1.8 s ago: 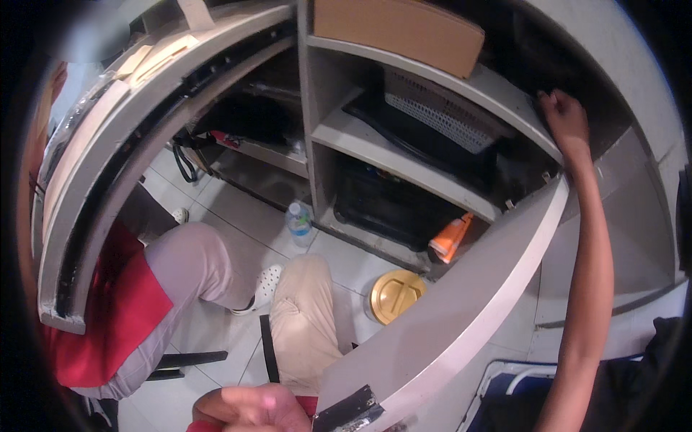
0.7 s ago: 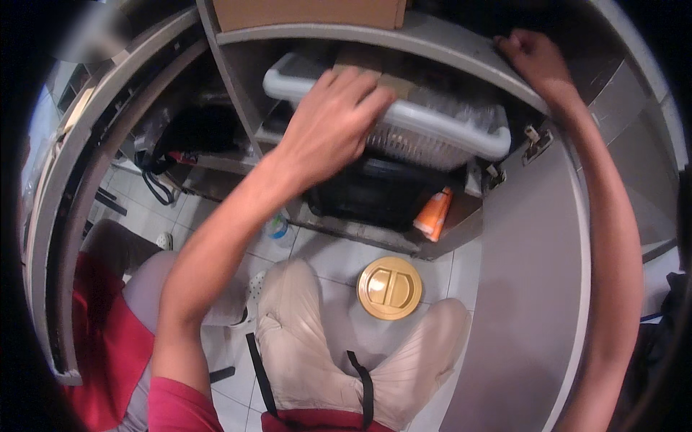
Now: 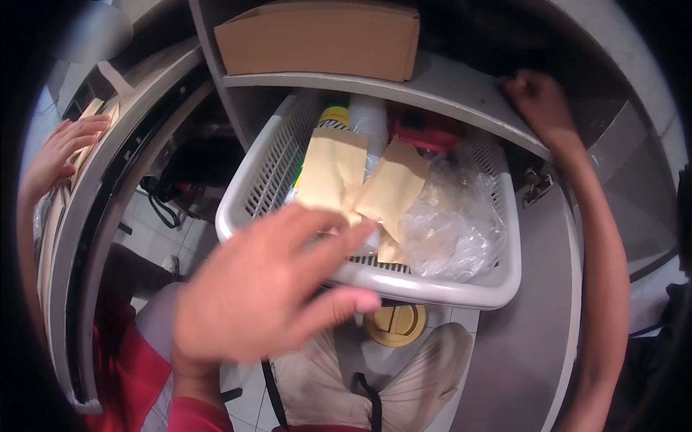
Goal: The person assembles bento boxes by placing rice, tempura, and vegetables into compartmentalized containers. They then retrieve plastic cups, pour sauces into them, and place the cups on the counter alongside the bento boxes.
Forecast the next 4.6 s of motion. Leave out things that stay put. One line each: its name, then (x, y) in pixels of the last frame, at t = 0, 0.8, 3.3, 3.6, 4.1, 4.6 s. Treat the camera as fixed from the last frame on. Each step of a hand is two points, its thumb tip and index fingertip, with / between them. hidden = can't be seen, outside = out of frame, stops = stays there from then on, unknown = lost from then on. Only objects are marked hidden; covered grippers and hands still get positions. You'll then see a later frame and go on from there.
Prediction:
grey cabinet door: (524, 319) (524, 319) (524, 319) (524, 319) (524, 319) (406, 266)
white plastic basket: (373, 200) (379, 115) stops
tan paper sleeve: (332, 173) (268, 195) hidden hidden hidden hidden
clear bag of plastic cups with red print: hidden hidden hidden (197, 181) (204, 321) (158, 361)
left hand: (350, 288)/(358, 234) (313, 149)/(327, 107) (149, 126)/(136, 128) (203, 197)/(172, 194) (223, 402)/(194, 389) (34, 237)/(31, 218)
right hand: (505, 80)/(522, 99) (502, 83)/(518, 99) (538, 86)/(554, 98) (532, 86)/(541, 96) (596, 126)/(573, 136) (493, 236)/(467, 202)

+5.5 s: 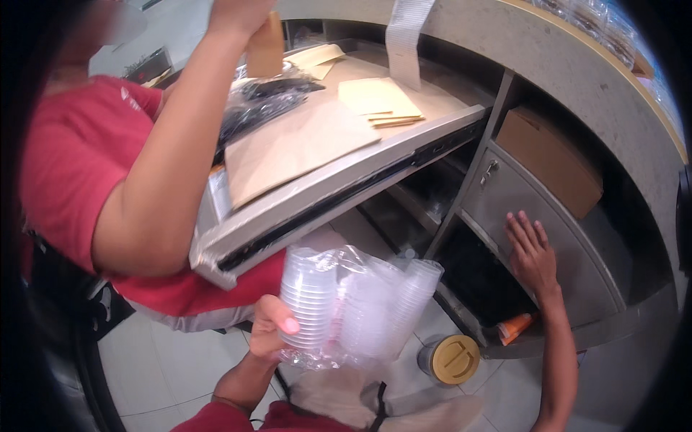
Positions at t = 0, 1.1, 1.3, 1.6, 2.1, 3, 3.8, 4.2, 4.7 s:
clear bag of plastic cups with red print: (355, 306) hidden hidden (63, 167) (83, 89) (118, 53) (121, 50) (117, 48) (109, 39)
right hand: (519, 248)/(509, 224) (56, 281)/(66, 293) (45, 254)/(53, 268) (66, 153)/(69, 165) (85, 78)/(95, 78) (130, 46)/(131, 45) (122, 39)/(120, 34) (116, 37)/(113, 35) (117, 29)/(117, 31)

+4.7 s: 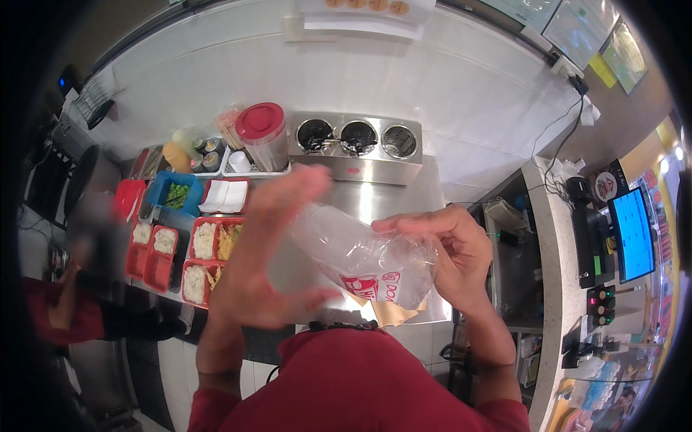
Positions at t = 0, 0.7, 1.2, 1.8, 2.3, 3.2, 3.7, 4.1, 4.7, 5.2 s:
clear bag of plastic cups with red print: (365, 257) (366, 226) (377, 240) (387, 267) (367, 262) (401, 279) (403, 267) (385, 291) (370, 265) (356, 231)
stack of clear hinged sauce cups: hidden hidden hidden hidden hidden hidden hidden hidden (425, 246) (402, 200)
left hand: (325, 288)/(312, 190) (326, 234)/(315, 176) (352, 253)/(349, 180) (354, 270)/(357, 215) (345, 264)/(346, 216) (357, 281)/(364, 249) (368, 274)/(363, 261) (376, 274)/(365, 272) (346, 229)/(339, 241) (324, 210)/(326, 213)
right hand: (415, 233)/(408, 233) (486, 239)/(477, 217) (406, 259)/(401, 240) (435, 258)/(403, 249) (424, 272)/(396, 269) (440, 269)/(433, 227) (410, 306)/(446, 209) (379, 306)/(403, 251) (407, 263)/(426, 228) (418, 207)/(407, 203)

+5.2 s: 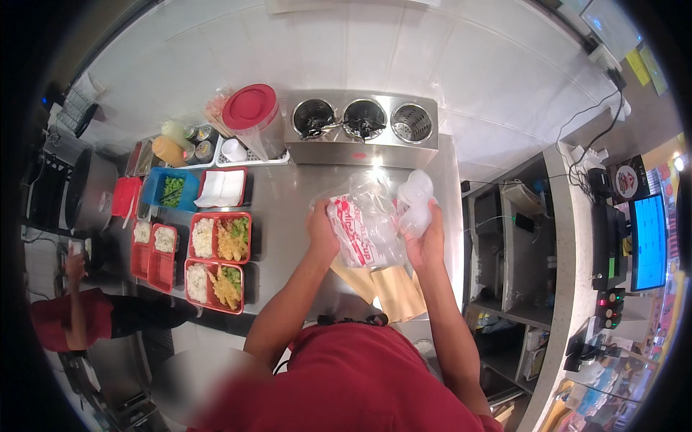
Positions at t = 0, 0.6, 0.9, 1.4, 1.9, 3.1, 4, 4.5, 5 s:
clear bag of plastic cups with red print: (362, 225) (362, 195) (362, 195) (362, 195) (362, 195) (362, 195) hidden hidden hidden
stack of clear hinged sauce cups: (414, 203) (398, 210) (335, 267) (280, 259) (280, 259) (280, 259) hidden hidden hidden
clear hinged sauce cup: hidden hidden hidden (331, 268) (342, 238) (246, 300) (176, 372) (137, 391) (97, 352)
clear hinged sauce cup: hidden hidden hidden hidden hidden (252, 313) (185, 358) (142, 386) (100, 352)
left hand: (327, 200)/(330, 203) (331, 198)/(316, 198) (347, 281)/(344, 251) (331, 295)/(333, 267) (304, 281)/(293, 263) (253, 315)/(237, 289) (179, 381)/(165, 375) (141, 398)/(130, 393) (106, 386)/(103, 384)
right hand: (432, 202)/(419, 194) (432, 208)/(417, 206) (359, 241)/(350, 251) (333, 249)/(330, 254) (333, 226)/(335, 232) (251, 315)/(236, 287) (172, 352)/(178, 361) (135, 383)/(141, 392) (94, 347)/(97, 352)

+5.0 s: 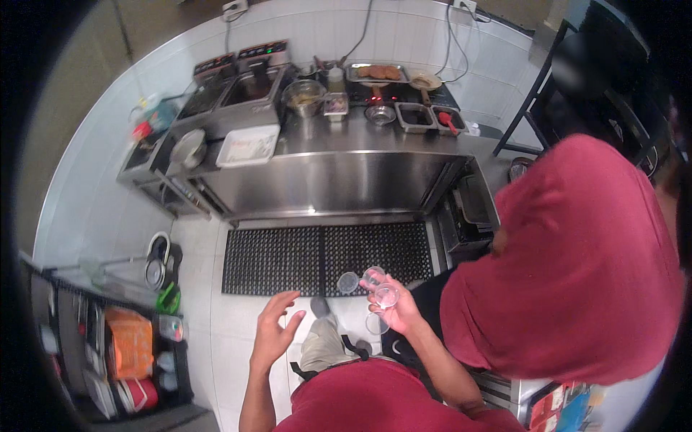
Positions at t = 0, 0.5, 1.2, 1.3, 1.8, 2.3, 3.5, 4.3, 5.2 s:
clear hinged sauce cup: (374, 278) (435, 188) (512, 151) (509, 149) (484, 143) (464, 131) (455, 111) (457, 109) (472, 112)
clear hinged sauce cup: (385, 296) (433, 207) (510, 165) (507, 161) (486, 151) (469, 142) (458, 122) (460, 121) (471, 124)
red measuring scoop: (448, 121) (448, 121) (446, 119) (446, 117) (445, 114) (447, 106) (454, 86) (453, 92) (445, 113)
left hand: (303, 315)/(297, 295) (352, 148)/(355, 142) (442, 140)/(444, 144) (436, 134)/(436, 140) (434, 126)/(433, 124) (429, 108)/(430, 113) (438, 83)/(438, 83) (437, 84)/(438, 84) (445, 108)/(445, 104)
right hand: (389, 275)/(370, 272) (446, 195)/(435, 187) (519, 158)/(511, 154) (516, 156)/(508, 151) (494, 145)/(485, 142) (474, 134)/(460, 133) (462, 115)/(452, 110) (465, 113)/(454, 109) (477, 118)/(465, 111)

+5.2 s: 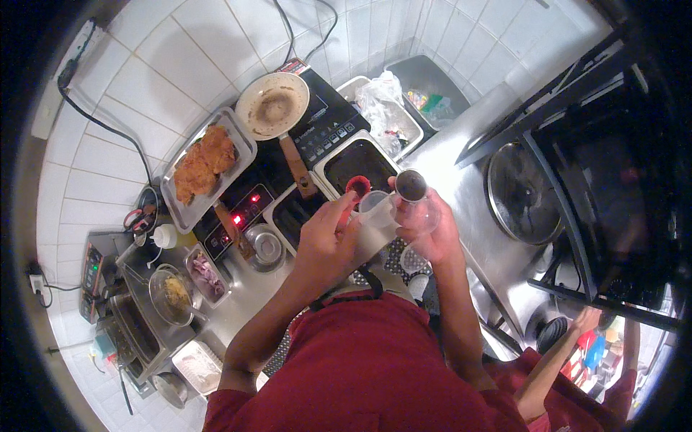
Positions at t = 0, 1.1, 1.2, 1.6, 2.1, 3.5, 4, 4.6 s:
clear hinged sauce cup: (411, 186) (396, 210) (403, 213) (442, 217) (451, 206) (460, 204) stops
clear hinged sauce cup: (418, 217) (413, 248) (414, 250) (437, 244) (452, 235) (453, 244) (423, 225) (417, 215)
left hand: (355, 220)/(348, 198) (393, 204)/(393, 203) (402, 207)/(400, 207) (438, 211)/(439, 213) (448, 202)/(445, 199) (419, 201)/(419, 192) (342, 212)/(333, 210) (350, 190)/(347, 194)
right hand: (424, 185)/(391, 179) (421, 209)/(396, 219) (425, 212)/(404, 218) (452, 219)/(435, 225) (459, 213)/(453, 218) (465, 230)/(450, 232) (436, 207)/(417, 213) (433, 201)/(415, 203)

